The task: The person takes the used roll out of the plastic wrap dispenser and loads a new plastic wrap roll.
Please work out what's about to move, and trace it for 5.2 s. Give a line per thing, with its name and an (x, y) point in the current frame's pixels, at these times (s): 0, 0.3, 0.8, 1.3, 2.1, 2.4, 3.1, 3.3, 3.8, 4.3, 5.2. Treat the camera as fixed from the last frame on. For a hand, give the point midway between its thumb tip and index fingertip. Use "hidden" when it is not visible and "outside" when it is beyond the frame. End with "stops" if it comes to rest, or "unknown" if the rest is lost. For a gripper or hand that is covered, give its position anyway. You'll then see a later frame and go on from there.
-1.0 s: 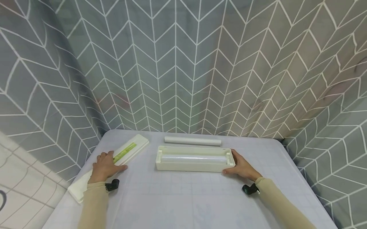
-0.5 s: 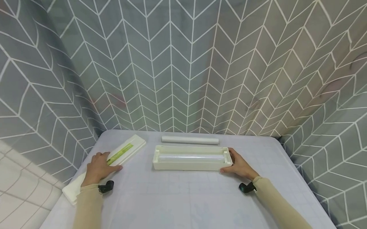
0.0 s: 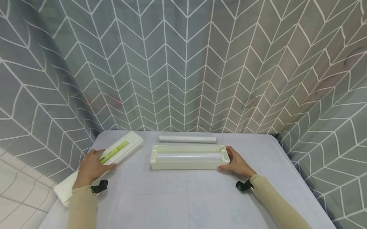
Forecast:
white dispenser lid with green label: (101, 166) (104, 160) (140, 147) (174, 146) (190, 152) stops
left hand: (107, 160) (112, 154) (145, 144) (179, 145) (195, 154) (195, 155) (194, 155) (195, 154) (171, 153) (161, 153) (160, 154)
right hand: (219, 159) (220, 159) (219, 158) (219, 158) (218, 159) (218, 158) (222, 152) stops

